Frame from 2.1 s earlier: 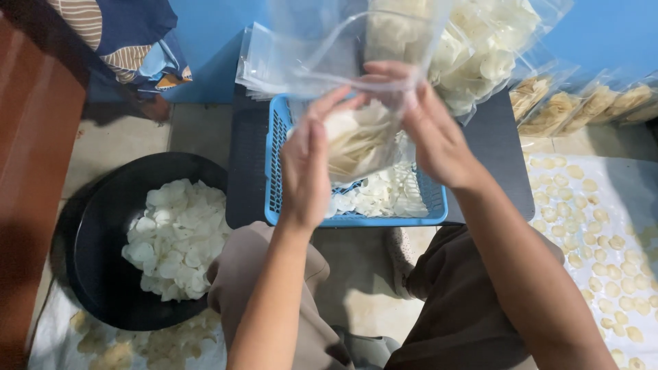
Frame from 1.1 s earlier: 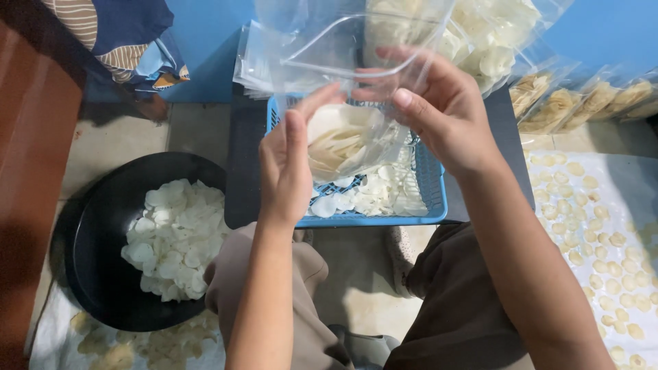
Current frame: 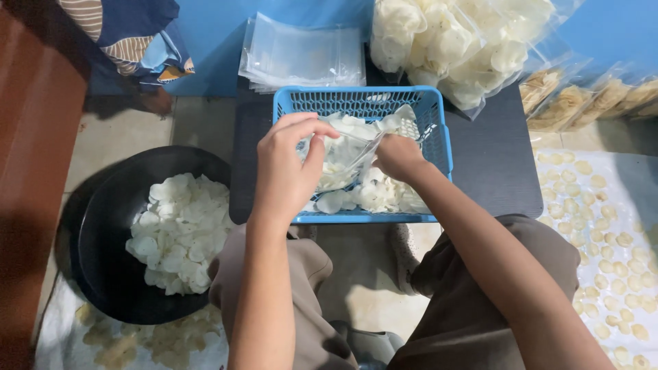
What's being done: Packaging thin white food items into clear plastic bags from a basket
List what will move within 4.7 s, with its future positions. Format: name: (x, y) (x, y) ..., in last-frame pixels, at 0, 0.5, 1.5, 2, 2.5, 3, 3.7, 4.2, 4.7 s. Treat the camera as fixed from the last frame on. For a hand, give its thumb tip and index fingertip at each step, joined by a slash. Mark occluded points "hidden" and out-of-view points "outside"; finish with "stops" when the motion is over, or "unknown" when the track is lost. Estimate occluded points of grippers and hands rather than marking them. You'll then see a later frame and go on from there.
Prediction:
clear zip bag with white chips: (342, 154) (345, 153) (349, 152) (342, 148) (340, 150) (340, 154) (342, 164) (332, 147) (359, 145)
left hand: (315, 140)/(335, 142) (333, 148)/(337, 118) (336, 150)/(334, 114) (316, 150)/(328, 112) (312, 148)/(325, 121) (317, 152)/(327, 139) (319, 160)/(336, 138) (308, 153)/(314, 131) (327, 187)/(334, 137)
right hand: (376, 165)/(381, 154) (406, 93)/(404, 78) (379, 100)/(368, 105) (351, 173)/(350, 153) (353, 164)/(366, 145) (352, 174)/(347, 160) (346, 187)/(336, 165) (357, 146)/(349, 130) (379, 120)/(376, 117)

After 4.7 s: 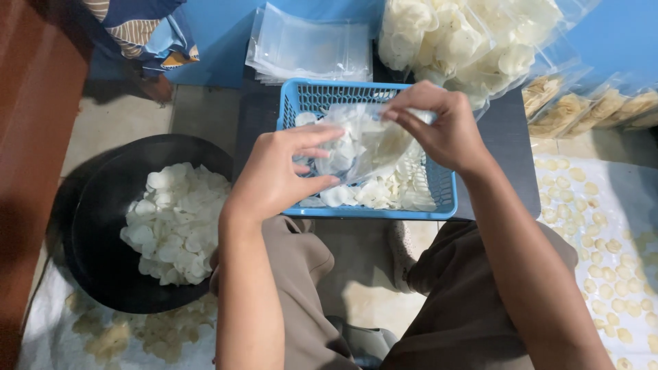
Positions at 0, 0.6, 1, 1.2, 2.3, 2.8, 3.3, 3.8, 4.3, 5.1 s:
clear zip bag with white chips: (366, 141) (340, 131) (360, 151) (359, 159) (351, 165) (353, 172) (351, 181) (352, 178) (353, 179) (342, 170)
left hand: (333, 182)/(341, 131) (336, 151)/(326, 118) (348, 120)/(326, 74) (331, 129)/(340, 100) (340, 131)/(345, 126) (345, 133)/(349, 133) (345, 136)/(354, 136) (341, 135)/(352, 134) (341, 136)/(352, 133) (319, 134)/(328, 138)
right hand: (386, 116)/(384, 113) (366, 137)/(367, 80) (390, 120)/(362, 106) (374, 118)/(346, 113) (423, 143)/(414, 135) (382, 170)/(365, 164) (358, 179)/(349, 185) (368, 168)/(359, 183) (369, 162)/(358, 179) (380, 109)/(365, 132)

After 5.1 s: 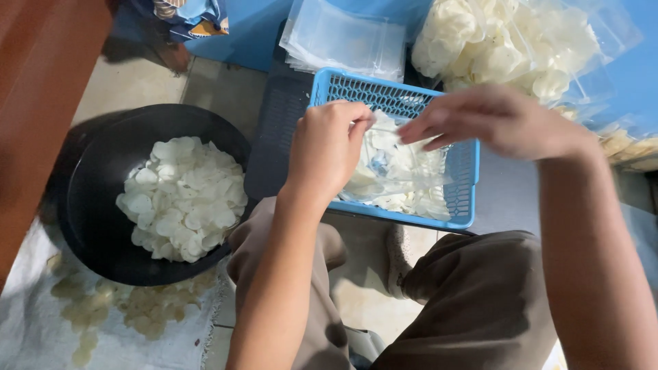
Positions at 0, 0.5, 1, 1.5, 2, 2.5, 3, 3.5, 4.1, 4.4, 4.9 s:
right hand: (434, 109)/(411, 130) (428, 149)/(419, 124) (432, 151)/(438, 141) (432, 125)/(430, 116) (428, 119)/(430, 117) (441, 148)/(439, 121) (450, 91)/(451, 94) (437, 154)/(434, 153) (416, 142)/(402, 123) (415, 145)/(412, 139) (457, 118)/(456, 106)

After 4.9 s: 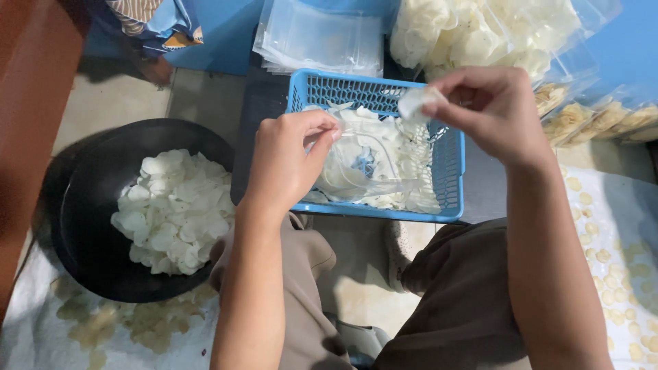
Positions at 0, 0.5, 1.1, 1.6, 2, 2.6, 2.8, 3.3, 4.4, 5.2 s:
clear zip bag with white chips: (358, 164) (358, 165) (365, 106) (385, 106) (382, 120) (385, 142) (383, 132) (440, 116) hidden hidden
left hand: (334, 137)/(338, 128) (333, 135)/(337, 126) (309, 79)/(316, 73) (415, 153)/(361, 61) (400, 138)/(382, 98) (393, 168)/(389, 115) (384, 174)/(357, 88) (310, 130)/(294, 102) (159, 225)/(154, 240) (209, 194)/(201, 205)
right hand: (427, 108)/(425, 96) (404, 114)/(398, 113) (408, 94)/(387, 87) (461, 82)/(432, 69) (421, 126)/(411, 102) (410, 171)/(402, 136) (415, 148)/(409, 124) (448, 127)/(467, 127) (228, 182)/(248, 192) (213, 190)/(232, 187)

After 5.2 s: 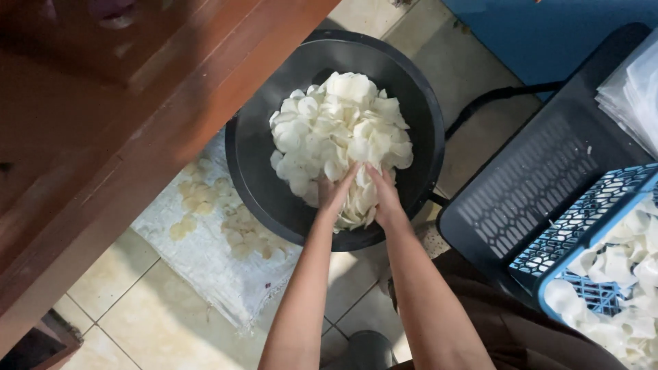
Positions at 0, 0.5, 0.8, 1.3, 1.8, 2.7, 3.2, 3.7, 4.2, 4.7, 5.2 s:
handful of white chips: (357, 193) (361, 191) (361, 173) (373, 131) outside outside hidden hidden hidden hidden hidden
handful of white chips: hidden hidden hidden hidden hidden hidden hidden hidden hidden (337, 201) (330, 187)
left hand: (364, 161)/(340, 159) (364, 167)/(345, 163) (373, 164)/(351, 155) (394, 135)/(365, 115) outside outside outside (295, 163)/(282, 162) (317, 165)/(292, 164) (317, 173)/(317, 180) (332, 172)/(326, 173)
right hand: (369, 160)/(379, 162) (365, 170)/(370, 169) (374, 153)/(372, 160) (399, 115)/(384, 115) outside outside outside (352, 152)/(364, 154) (366, 167)/(379, 173) (339, 174)/(352, 176) (326, 157)/(337, 169)

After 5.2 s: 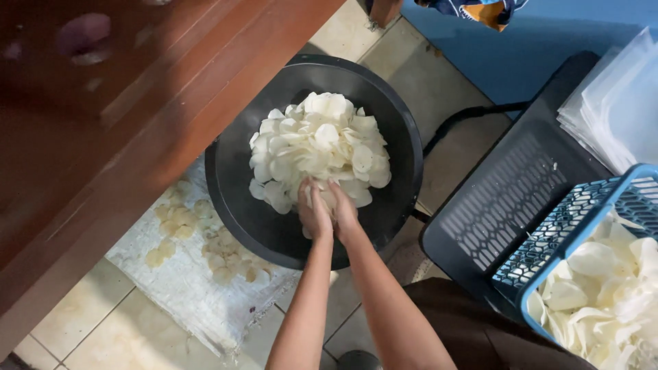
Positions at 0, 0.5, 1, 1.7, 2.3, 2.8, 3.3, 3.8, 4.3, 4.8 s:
handful of white chips: (325, 200) (338, 176) outside outside hidden hidden hidden hidden hidden hidden
handful of white chips: hidden hidden hidden hidden hidden hidden hidden (339, 197) (334, 183) (331, 174)
left hand: (328, 185)/(321, 187) (363, 174)/(347, 165) outside/(616, 153) outside (370, 148)/(364, 138) (367, 176)/(357, 138) (337, 190)/(328, 171) (331, 177)/(300, 172) (330, 171)/(318, 175) (330, 163)/(323, 167)
right hand: (324, 170)/(333, 183) (344, 160)/(339, 162) outside outside (471, 116)/(461, 113) (383, 174)/(400, 160) (342, 181)/(351, 162) (348, 171)/(365, 163) (334, 176)/(341, 177) (330, 163)/(333, 172)

